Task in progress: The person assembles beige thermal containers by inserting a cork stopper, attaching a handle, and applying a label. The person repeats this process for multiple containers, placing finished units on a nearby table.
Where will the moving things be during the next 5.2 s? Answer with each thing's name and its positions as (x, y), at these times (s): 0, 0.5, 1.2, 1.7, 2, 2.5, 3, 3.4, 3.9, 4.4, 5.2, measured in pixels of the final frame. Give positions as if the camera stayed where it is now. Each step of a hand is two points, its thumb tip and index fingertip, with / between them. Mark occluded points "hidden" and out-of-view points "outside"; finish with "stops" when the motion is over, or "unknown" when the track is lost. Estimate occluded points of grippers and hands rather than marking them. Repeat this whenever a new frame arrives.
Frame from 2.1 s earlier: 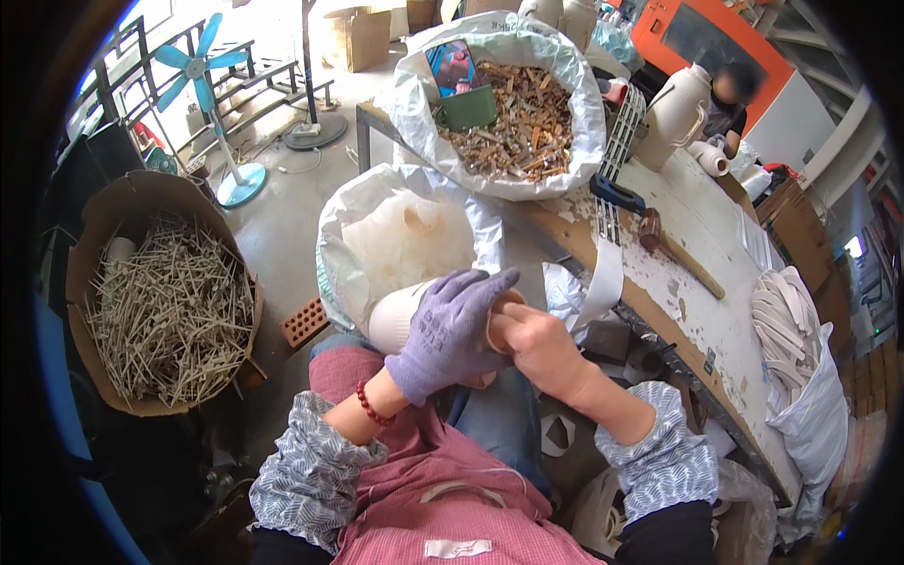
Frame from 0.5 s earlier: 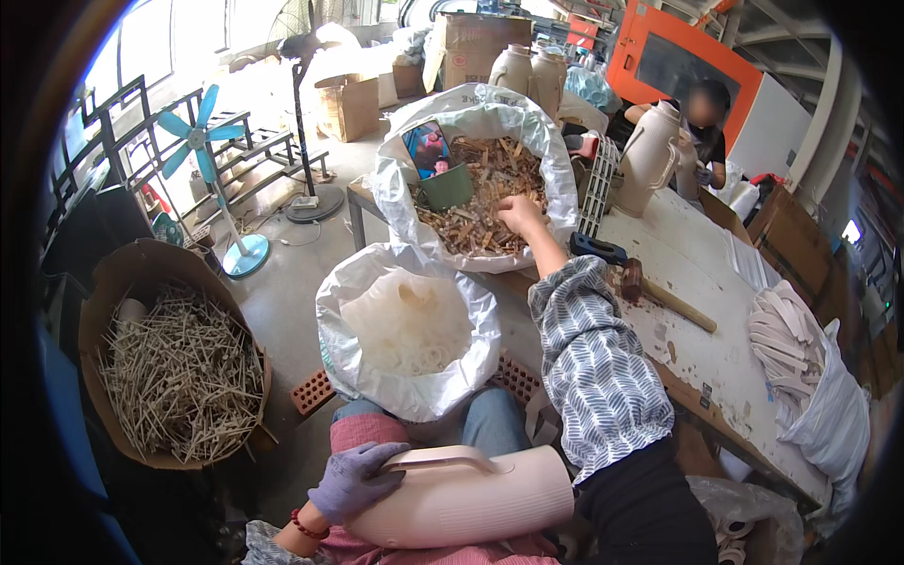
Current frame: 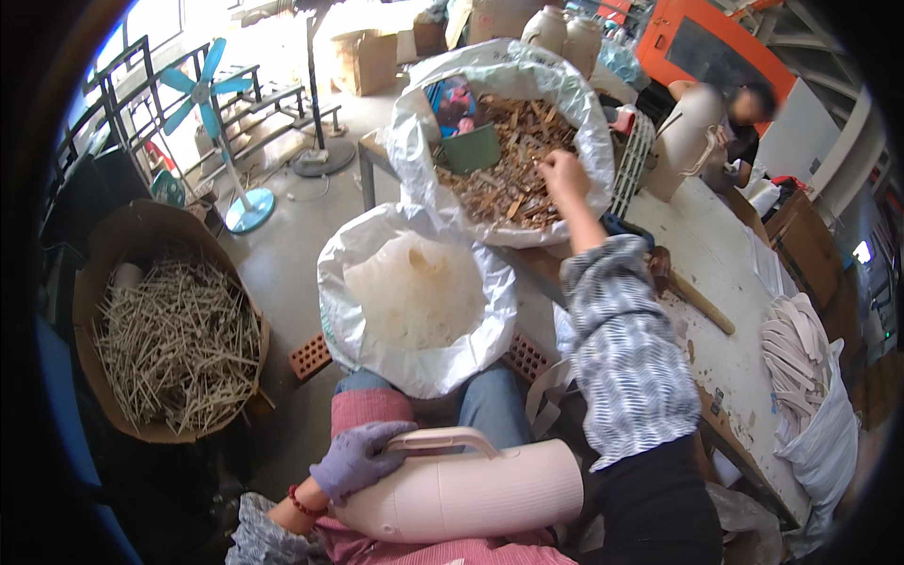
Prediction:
beige thermos jug: (459, 493) (441, 508) (443, 508) (454, 490) (436, 463) (406, 487) (411, 489) (506, 483) (579, 363) (533, 342) (554, 366)
copper-colored trim strip: (541, 165) (435, 451) (425, 447) (452, 440) hidden hidden hidden hidden hidden hidden hidden
copper-colored trim strip: hidden hidden hidden hidden (521, 211) (420, 499) (415, 521) hidden hidden hidden hidden
wooden-handled mallet: (688, 290) (688, 290) (688, 290) (688, 290) (688, 290) (688, 290) (688, 290) (688, 290) (661, 294) (683, 309) (690, 303)
left hand: (408, 457)/(413, 426) (423, 461)/(429, 437) (421, 462)/(424, 445) (428, 444)/(425, 442) (416, 495)/(423, 462) (402, 540)/(397, 505) (398, 539)/(402, 506) (427, 487)/(436, 445) (510, 271)/(506, 266) (456, 260)/(466, 246) (447, 334)/(452, 303)
right hand: (535, 167)/(546, 166) (456, 456)/(442, 441) (448, 449)/(434, 433) (495, 270)/(486, 267) (523, 205)/(516, 200) (432, 506)/(423, 494) (429, 534)/(429, 521) (516, 493)/(515, 463) (646, 282)/(658, 267) (684, 335)/(699, 321) (692, 541)/(704, 538)

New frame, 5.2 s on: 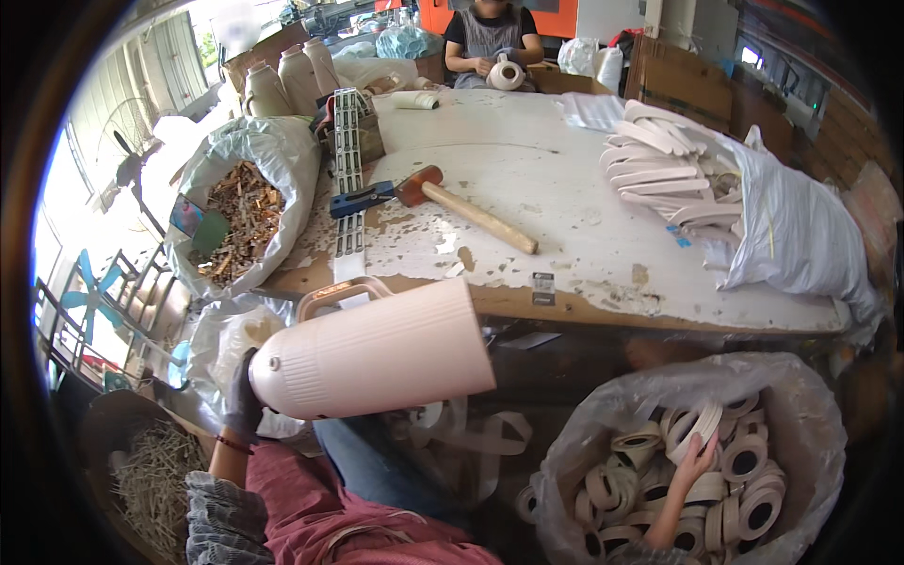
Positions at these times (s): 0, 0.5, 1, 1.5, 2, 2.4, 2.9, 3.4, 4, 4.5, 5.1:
beige thermos jug: (370, 353) (286, 420) (231, 427) (223, 441) (243, 376) (260, 383) (223, 447) (225, 505) (250, 502) (257, 520) (218, 376)
beige threaded base ring: (698, 432) (357, 388) (285, 382) hidden hidden hidden hidden hidden hidden hidden hidden
beige U-shaped carry handle: hidden hidden hidden hidden hidden (572, 177) (565, 187) (367, 433) (207, 385) (204, 438) hidden
bunch of beige handles: (672, 169) (672, 169) (672, 169) (672, 169) (682, 170) (661, 189) (649, 205) stops
left hand: (266, 375)/(259, 350) (254, 452)/(241, 421) (200, 450)/(209, 440) (180, 409)/(177, 383) (209, 371)/(198, 353) (217, 400)/(210, 382) (250, 517)/(218, 470) (240, 439)/(239, 417) (222, 476)/(230, 466) (251, 507)/(258, 508) (157, 426)/(157, 421)
right hand: (694, 438)/(712, 425) (366, 442)/(360, 400) (288, 427)/(290, 405) (390, 250)/(391, 233) (623, 194)/(629, 178) (662, 293)/(658, 264) (568, 212)/(571, 209) (390, 324)/(367, 295) (264, 440)/(261, 435) (268, 467)/(267, 455) (234, 338)/(225, 314)

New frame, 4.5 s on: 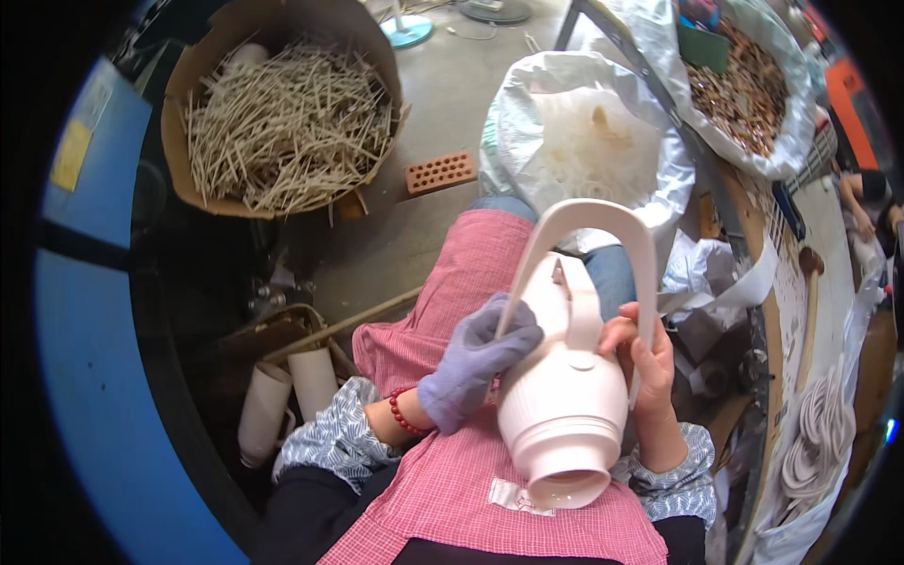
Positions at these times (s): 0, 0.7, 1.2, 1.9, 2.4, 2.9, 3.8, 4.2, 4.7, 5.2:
beige thermos jug: (562, 381) (712, 221) (870, 274) stops
beige thermos jug: (314, 384) (315, 392) (316, 393) (326, 424) (567, 184) (365, 196) (186, 65) (648, 222) (630, 211) (606, 227)
translucent white seal ring: hidden hidden hidden hidden hidden hidden (603, 165) (742, 225) (701, 233) hidden
left hand: (531, 333)/(530, 334) (660, 186)/(666, 181) (287, 352)/(275, 337) (323, 400)/(308, 395) (423, 370)/(440, 357) (316, 127)/(297, 91) (193, 37)/(186, 2) (671, 255)/(720, 203) (683, 272)/(726, 191) (654, 300)/(706, 243)
right hand: (635, 340)/(618, 306) (716, 189)/(718, 151) (852, 275)/(856, 266) (559, 293)/(549, 280) (664, 184)/(642, 184) (439, 299)/(436, 240) (605, 163)/(605, 165) (756, 231)/(741, 252) (699, 253)/(701, 240) (661, 281)/(662, 276)

